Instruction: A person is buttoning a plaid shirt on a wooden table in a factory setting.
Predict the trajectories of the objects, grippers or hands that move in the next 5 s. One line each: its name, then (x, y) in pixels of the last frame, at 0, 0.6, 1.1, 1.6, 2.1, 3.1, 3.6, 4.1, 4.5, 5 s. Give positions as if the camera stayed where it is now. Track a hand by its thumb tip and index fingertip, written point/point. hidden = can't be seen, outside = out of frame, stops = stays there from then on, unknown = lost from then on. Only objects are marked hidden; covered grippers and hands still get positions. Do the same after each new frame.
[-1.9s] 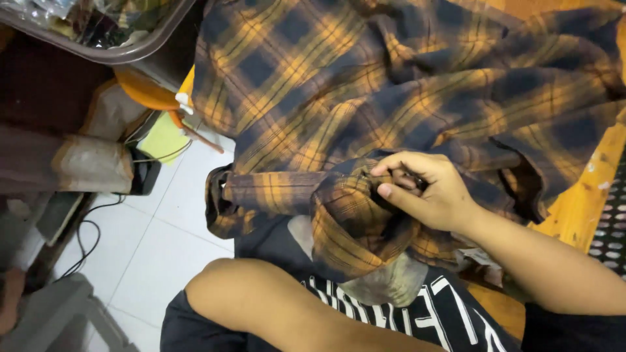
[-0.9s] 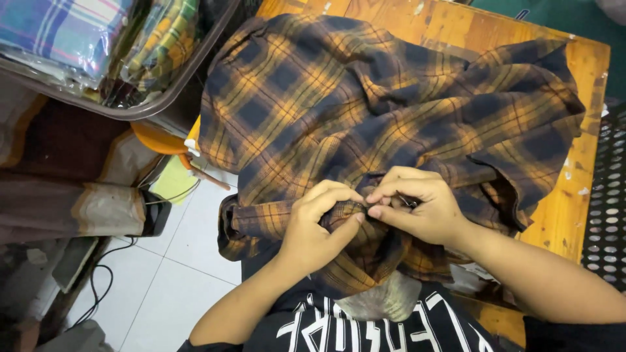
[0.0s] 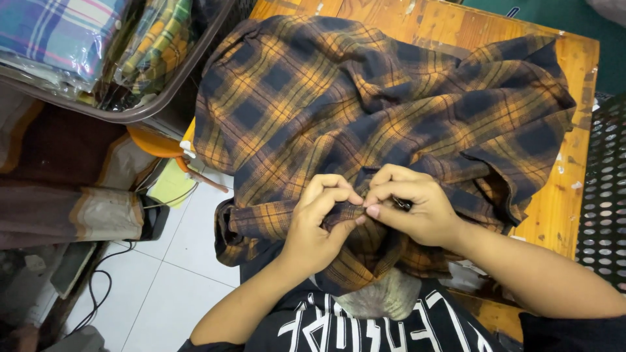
navy and orange plaid shirt: (367, 139) (370, 142) (372, 139) (371, 133) (369, 127) (362, 131) stops
small black thread snips: (401, 203) (391, 185) (432, 158) (426, 152) hidden hidden (405, 209) (412, 202) (405, 203) (396, 212)
left hand: (363, 214)/(360, 201) (339, 203)/(339, 202) (284, 190)/(293, 190) (209, 160)/(233, 150) (276, 183)/(280, 151) (369, 241)/(365, 173) (394, 234)/(377, 207) (356, 221)/(364, 217) (362, 235)/(360, 234) (359, 234)/(357, 235)
right hand: (364, 206)/(364, 208) (369, 206)/(368, 165) (390, 164)/(403, 148) (412, 153)/(405, 138) (418, 156)/(425, 162) (403, 195)/(400, 199) (379, 200)/(378, 201) (382, 190)/(379, 191) (406, 211)/(381, 189) (405, 231)/(385, 203)

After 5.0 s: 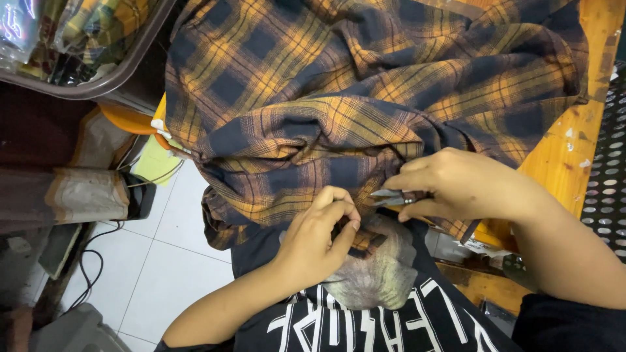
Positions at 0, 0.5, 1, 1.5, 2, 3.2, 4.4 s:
small black thread snips: (395, 198) (386, 209) (382, 207) (383, 209) (387, 210) hidden (382, 216)
left hand: (354, 223)/(353, 224) (350, 214)/(353, 220) (352, 214)/(355, 220) (354, 213)/(355, 223) (349, 205)/(353, 215) (351, 210)/(354, 202) (363, 214)/(364, 219)
right hand: (405, 218)/(383, 187) (388, 225)/(391, 214) (386, 222)/(394, 213) (386, 219)/(394, 214) (389, 226)/(380, 214) (383, 199)/(403, 208) (384, 219)/(386, 221)

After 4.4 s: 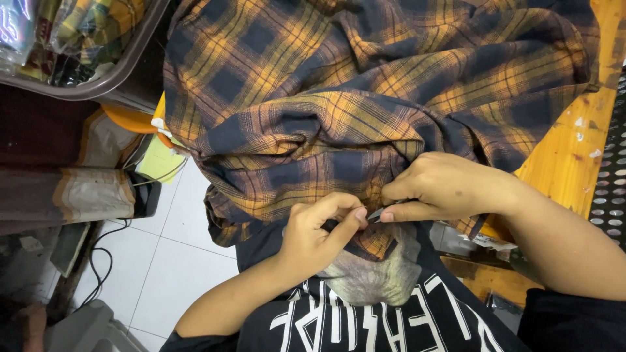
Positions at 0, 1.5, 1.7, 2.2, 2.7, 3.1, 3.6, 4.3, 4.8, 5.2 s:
small black thread snips: (383, 211) (403, 186) (435, 192) (473, 177) (517, 161) (620, 70) (383, 193) (361, 205) stops
left hand: (364, 210)/(365, 214) (377, 227)/(374, 231) (349, 233)/(353, 236) (349, 237)/(359, 226) (370, 233)/(363, 220) (354, 215)/(353, 196) (354, 216)/(354, 199) (358, 215)/(351, 202) (361, 216)/(356, 205) (364, 214)/(358, 205)
right hand: (386, 214)/(388, 216) (379, 196)/(377, 200) (386, 216)/(394, 202) (392, 255)/(371, 248) (468, 164)/(468, 171) outside (402, 195)/(366, 193) (376, 190)/(381, 214) stops

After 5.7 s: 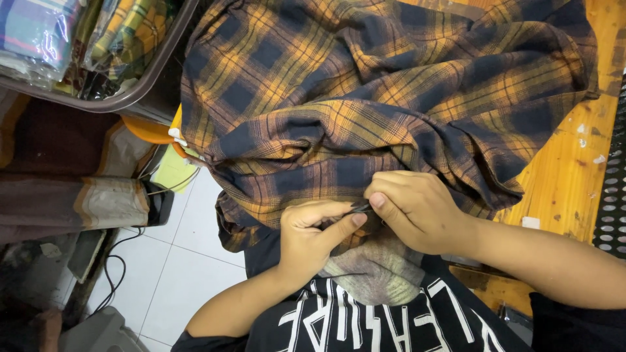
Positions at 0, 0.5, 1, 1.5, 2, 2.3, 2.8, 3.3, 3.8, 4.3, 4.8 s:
small black thread snips: (362, 207) (363, 206) (386, 182) (402, 181) (398, 185) (405, 174) (430, 133) (477, 87) (428, 221) (422, 189) (416, 162)
left hand: (365, 215)/(360, 206) (369, 215)/(363, 206) (360, 216)/(356, 199) (370, 219)/(358, 203) (368, 217)/(357, 201) (363, 214)/(354, 200) (403, 330)/(417, 294) (399, 319)/(417, 293) (402, 312)/(400, 297) (398, 303)/(383, 288) (379, 205)/(374, 184)
right hand: (375, 185)/(387, 219) (375, 187)/(380, 214) (395, 167)/(367, 196) (369, 184)/(368, 187) (367, 191)/(368, 196) (379, 174)/(379, 194) (387, 157)/(429, 138) (469, 84)/(468, 90) (421, 222)/(423, 224) (386, 202)/(419, 180) (425, 189)/(445, 177)

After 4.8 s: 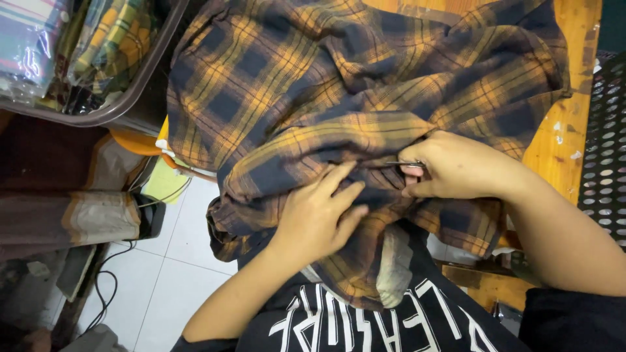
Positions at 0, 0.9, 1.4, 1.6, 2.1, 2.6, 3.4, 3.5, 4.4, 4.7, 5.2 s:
small black thread snips: (401, 164) (434, 142) (433, 151) (434, 149) (424, 213) (413, 228) (441, 187) (430, 201) (420, 198) (426, 188) (370, 201)
left hand: (365, 208)/(360, 188) (362, 194)/(342, 180) (345, 205)/(334, 178) (345, 212)/(331, 176) (349, 206)/(338, 174) (358, 212)/(346, 178) (351, 210)/(344, 183) (364, 220)/(347, 186) (361, 200)/(362, 192) (353, 195)/(353, 191) (346, 199)/(350, 197)
right hand: (410, 191)/(429, 178) (389, 152)/(422, 161) (394, 150)/(424, 174) (395, 153)/(425, 169) (365, 194)/(411, 219) (374, 192)/(403, 219) (382, 182)/(430, 201) (377, 195)/(424, 212) (370, 181)/(410, 205) (445, 187)/(417, 186) (376, 192)/(364, 187)

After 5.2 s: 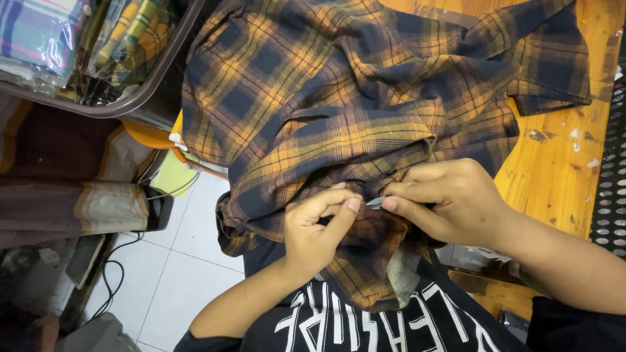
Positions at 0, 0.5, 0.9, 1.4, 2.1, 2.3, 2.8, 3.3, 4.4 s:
small black thread snips: (381, 202) (374, 203) (374, 203) (395, 187) (403, 167) (416, 156) (455, 140) (424, 192) (430, 206)
left hand: (356, 199)/(361, 198) (364, 199)/(367, 196) (366, 201)/(368, 197) (359, 204)/(363, 201) (388, 253)/(390, 254) (383, 250)/(387, 261) (383, 266)/(390, 280) (329, 174)/(328, 175) (317, 227)/(320, 242)
right hand: (388, 193)/(376, 189) (383, 196)/(371, 191) (381, 197)/(371, 195) (400, 180)/(392, 193) (395, 176)/(411, 163) (399, 148)/(416, 160) (425, 131)/(444, 152) (395, 191)/(417, 193) (385, 205)/(428, 216)

